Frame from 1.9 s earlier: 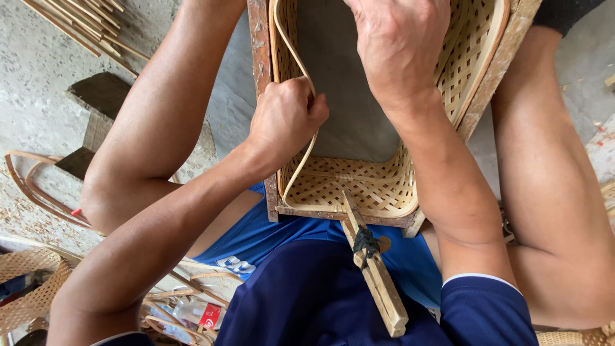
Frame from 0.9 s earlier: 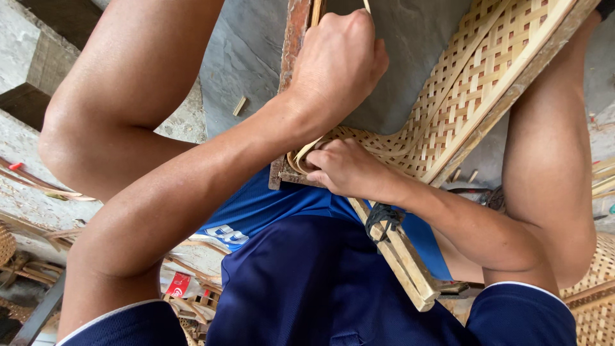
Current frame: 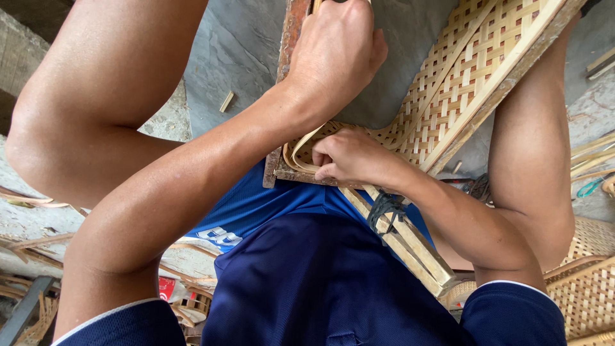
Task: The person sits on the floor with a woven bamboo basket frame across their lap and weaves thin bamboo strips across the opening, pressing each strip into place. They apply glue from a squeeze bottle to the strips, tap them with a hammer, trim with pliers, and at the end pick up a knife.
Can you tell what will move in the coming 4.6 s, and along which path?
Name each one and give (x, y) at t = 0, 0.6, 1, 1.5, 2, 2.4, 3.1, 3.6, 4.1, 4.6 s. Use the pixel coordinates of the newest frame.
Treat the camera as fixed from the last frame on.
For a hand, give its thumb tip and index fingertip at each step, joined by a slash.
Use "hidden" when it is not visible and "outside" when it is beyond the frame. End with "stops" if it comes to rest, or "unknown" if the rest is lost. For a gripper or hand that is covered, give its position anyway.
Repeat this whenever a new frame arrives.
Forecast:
woven bamboo basket in wooden frame: (408, 62) (407, 64) (416, 60) (424, 70) (433, 64) (429, 74) (417, 67) (392, 58) (407, 65) (401, 68)
thin bamboo rim hoop: (348, 38) (334, 40) (359, 21) (366, 30) outside (381, 46) (376, 45) (355, 45) (361, 46) (359, 50)
wooden clamp with black rubber binding: (402, 235) (402, 235) (402, 235) (402, 235) (402, 235) (402, 235) (402, 235) (404, 237) (614, 111) (580, 128)
left hand: (376, 31)/(358, 26) (348, 31)/(341, 27) (372, 43)/(345, 29) (361, 67)/(361, 24) (362, 61)/(368, 16) (389, 42)/outside (384, 45)/outside (356, 49)/outside (359, 46)/outside (348, 53)/outside
right hand: (317, 178)/(323, 168) (291, 167)/(293, 156) (305, 163)/(302, 153) outside outside outside outside (388, 269)/(416, 242) (586, 119)/outside (413, 158)/(456, 149)

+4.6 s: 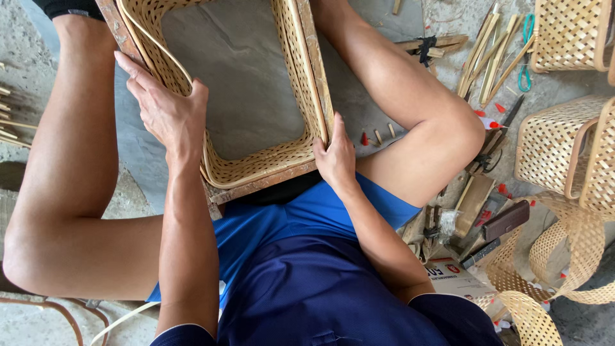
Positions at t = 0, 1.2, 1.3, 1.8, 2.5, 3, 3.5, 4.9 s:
woven bamboo basket in wooden frame: (231, 77) (241, 66) (243, 64) (244, 65) (238, 68) (239, 70) (241, 69) (245, 66)
thin bamboo rim hoop: (192, 84) (206, 82) (207, 78) (207, 84) (198, 86) (203, 89) (204, 86) (189, 75)
left hand: (191, 91)/(107, 55) (316, 56)/(307, 59) (317, 57)/(306, 62) (311, 61)/(298, 59) (302, 47)/(304, 54) (289, 33)/(301, 54) (293, 32)/(304, 52) (194, 79)/(132, 59)
right hand: (316, 137)/(340, 108) outside outside outside outside outside outside (271, 172)/(273, 165)

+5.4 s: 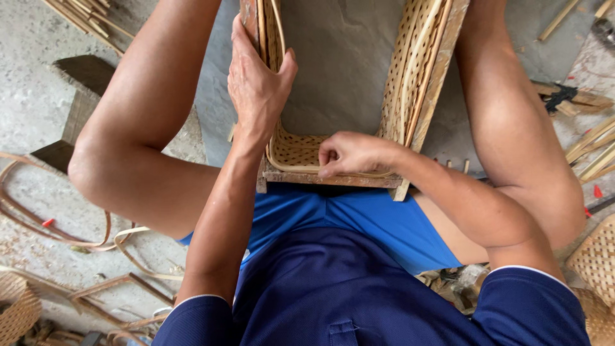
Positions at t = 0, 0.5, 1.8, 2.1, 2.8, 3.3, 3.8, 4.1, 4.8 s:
woven bamboo basket in wooden frame: (344, 67) (360, 50) (335, 75) (327, 86) (340, 59) (327, 82) (339, 44) (338, 49) (335, 76)
thin bamboo rim hoop: (283, 50) (296, 61) (270, 62) (267, 57) (274, 46) (277, 74) (280, 45) (280, 50) (278, 56)
left hand: (289, 50)/(235, 11) (289, 53)/(238, 16) (272, 66)/(232, 29) (269, 64)/(228, 29) (282, 54)/(229, 22) (452, 64)/outside (435, 51)/outside (440, 51)/outside (451, 49)/outside
right hand: (323, 178)/(327, 169) (335, 190)/(339, 181) (323, 191)/(326, 179) (344, 120)/(344, 86) (326, 185)/(326, 166) (397, 45)/(406, 30) (407, 17)/(415, 7) (404, 20)/(412, 13) (379, 61)/(382, 55)

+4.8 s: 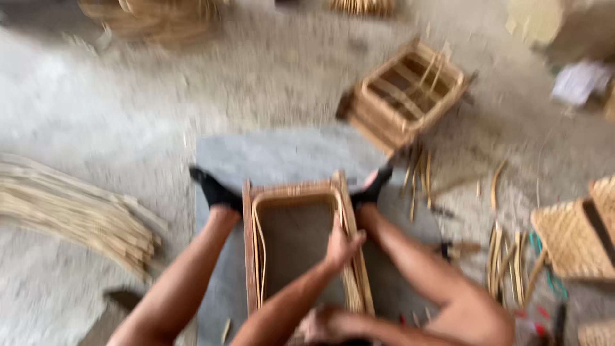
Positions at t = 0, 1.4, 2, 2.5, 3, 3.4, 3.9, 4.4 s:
woven bamboo basket in wooden frame: (303, 264) (304, 267) (305, 269) (291, 259) (295, 259) (271, 260) (310, 266) (310, 264)
thin bamboo rim hoop: (264, 259) (259, 256) (264, 265) (257, 268) (259, 262) (235, 274) (261, 267) (261, 267)
knife with long wooden handle: hidden hidden hidden hidden hidden outside outside (558, 331)
left hand: (362, 233)/(337, 207) (261, 255)/(238, 238) (278, 279)/(272, 265) outside/(309, 344) outside/(309, 337) outside (246, 194)/(237, 179) (274, 192)/(277, 195)
right hand: (327, 249)/(328, 246) (311, 330)/(305, 319) (370, 290)/(364, 277) (358, 332)/(369, 299) (356, 318)/(360, 292) outside outside (534, 314)/(534, 314)

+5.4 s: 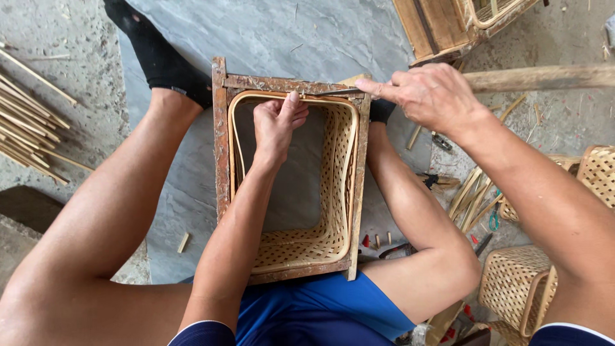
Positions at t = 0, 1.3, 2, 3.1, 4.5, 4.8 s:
woven bamboo basket in wooden frame: (290, 178) (287, 180) (283, 178) (284, 195) (281, 186) (286, 200)
thin bamboo rim hoop: (241, 168) (240, 168) (239, 185) (234, 198) (240, 193) (243, 208)
knife with long wooden handle: (452, 84) (490, 163) hidden hidden hidden (497, 343)
left hand: (294, 93)/(301, 103) (290, 93)/(297, 107) (284, 217)/(285, 219) (283, 257)/(278, 252) (257, 247)/(261, 241) (279, 260)/(279, 251)
right hand: (403, 86)/(358, 82) (420, 126)/(422, 131) (423, 229)/(421, 233) (298, 277)/(298, 253) (412, 249)/(425, 241) (481, 331)/(493, 309)

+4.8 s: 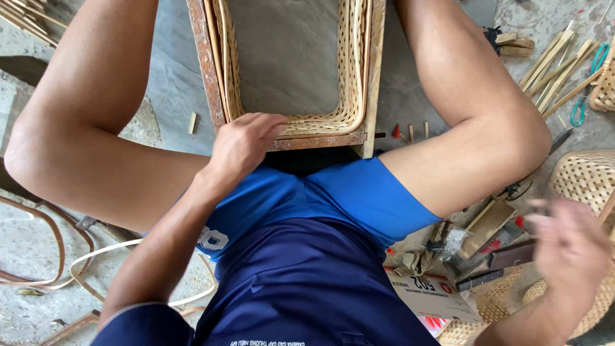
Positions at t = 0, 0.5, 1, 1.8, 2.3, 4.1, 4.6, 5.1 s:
woven bamboo basket in wooden frame: (288, 58) (293, 66) (293, 79) (290, 79) (285, 44) (291, 40) (287, 65) (283, 69)
thin bamboo rim hoop: (228, 53) (232, 65) (231, 76) (229, 73) (225, 41) (238, 19) (227, 50) (224, 54)
knife with long wooden handle: (562, 226) (450, 165) (440, 184) (440, 223) hidden hidden hidden hidden
left hand: (281, 127)/(281, 118) (296, 138)/(290, 131) (291, 140)/(292, 135) (297, 156)/(284, 140) (288, 163)/(285, 141) (309, 112)/(315, 88) (310, 162)/(304, 130) (313, 151)/(299, 143)
right hand: (540, 217)/(566, 189) (438, 179)/(393, 152) (431, 190)/(379, 163) (418, 228)/(382, 190) (585, 186)/outside unknown

